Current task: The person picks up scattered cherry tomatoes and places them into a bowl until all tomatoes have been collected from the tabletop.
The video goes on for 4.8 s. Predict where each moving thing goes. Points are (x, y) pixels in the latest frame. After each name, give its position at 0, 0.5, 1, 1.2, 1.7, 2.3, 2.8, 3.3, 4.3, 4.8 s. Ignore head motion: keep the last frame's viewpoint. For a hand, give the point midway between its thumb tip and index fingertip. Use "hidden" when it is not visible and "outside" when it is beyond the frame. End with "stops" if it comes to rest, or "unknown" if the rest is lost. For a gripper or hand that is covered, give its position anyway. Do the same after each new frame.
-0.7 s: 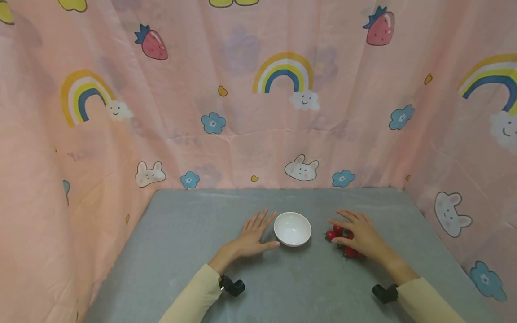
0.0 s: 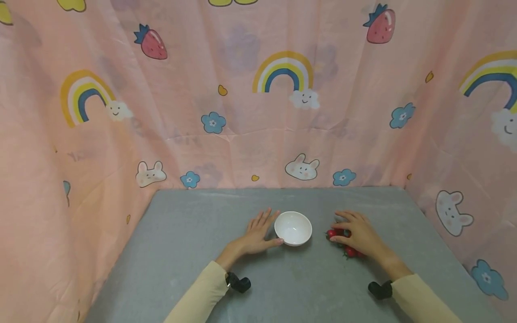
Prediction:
red cherry tomato: (331, 234) (332, 234) (331, 234) (332, 233) (330, 229) (325, 220) (309, 217) (297, 220) (293, 223) (294, 231)
right hand: (337, 232) (337, 234) (336, 233) (336, 233) (335, 229) (330, 220) (313, 217) (303, 221) stops

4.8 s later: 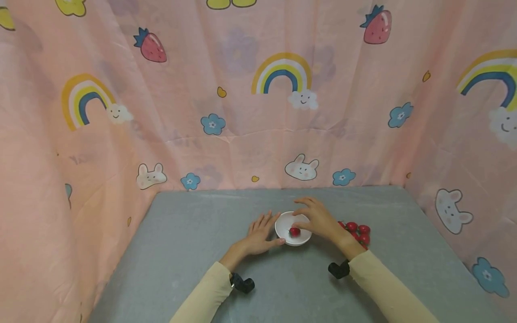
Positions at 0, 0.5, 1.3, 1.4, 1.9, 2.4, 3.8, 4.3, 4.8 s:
right hand: (300, 219) (304, 217) (330, 216) (333, 217) (344, 222) stops

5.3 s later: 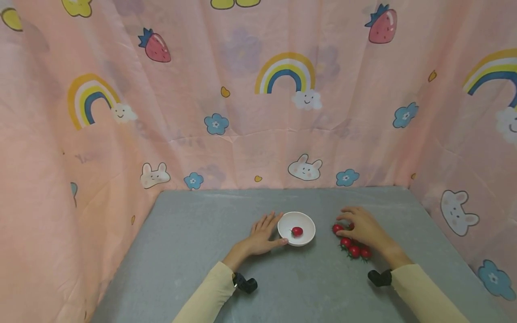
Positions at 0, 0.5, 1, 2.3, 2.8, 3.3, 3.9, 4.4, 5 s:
red cherry tomato: (337, 229) (337, 226) (333, 219) (304, 220) (299, 228) stops
right hand: (343, 225) (342, 226) (337, 220) (310, 220) (309, 220) (310, 219) (321, 217) (335, 223) (346, 235)

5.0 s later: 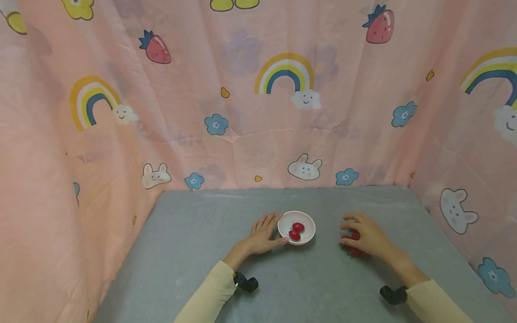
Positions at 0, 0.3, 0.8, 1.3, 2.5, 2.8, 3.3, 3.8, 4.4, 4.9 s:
red cherry tomato: (345, 240) (345, 240) (345, 240) (345, 239) (337, 232) (335, 227) (324, 220) (309, 221) (306, 225) (306, 226)
right hand: (346, 234) (350, 238) (350, 240) (349, 239) (342, 232) (340, 228) (329, 222) (315, 222) (311, 226) (311, 227)

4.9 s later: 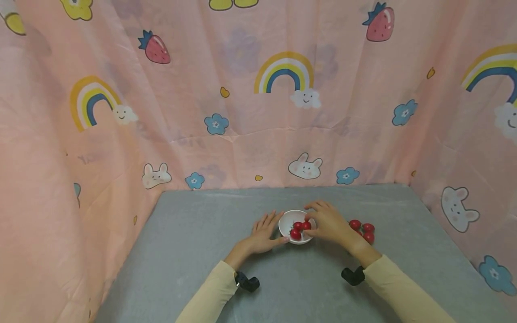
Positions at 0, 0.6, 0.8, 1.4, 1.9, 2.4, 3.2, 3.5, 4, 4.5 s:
right hand: (312, 226) (312, 226) (313, 225) (317, 220) (332, 212) (350, 212) (359, 222) stops

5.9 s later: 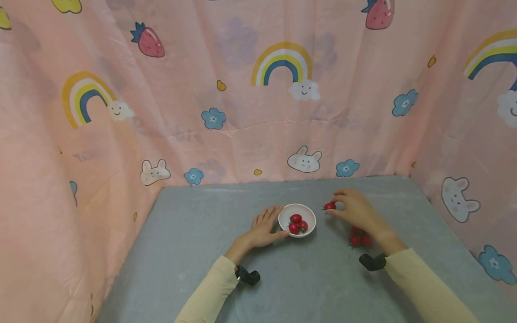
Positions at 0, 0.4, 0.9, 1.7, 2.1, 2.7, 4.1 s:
red cherry tomato: (330, 206) (320, 205) (308, 207) (295, 212) (293, 213) (290, 215) (288, 218)
right hand: (336, 208) (326, 206) (314, 208) (301, 212) (298, 214) (296, 214) (344, 212)

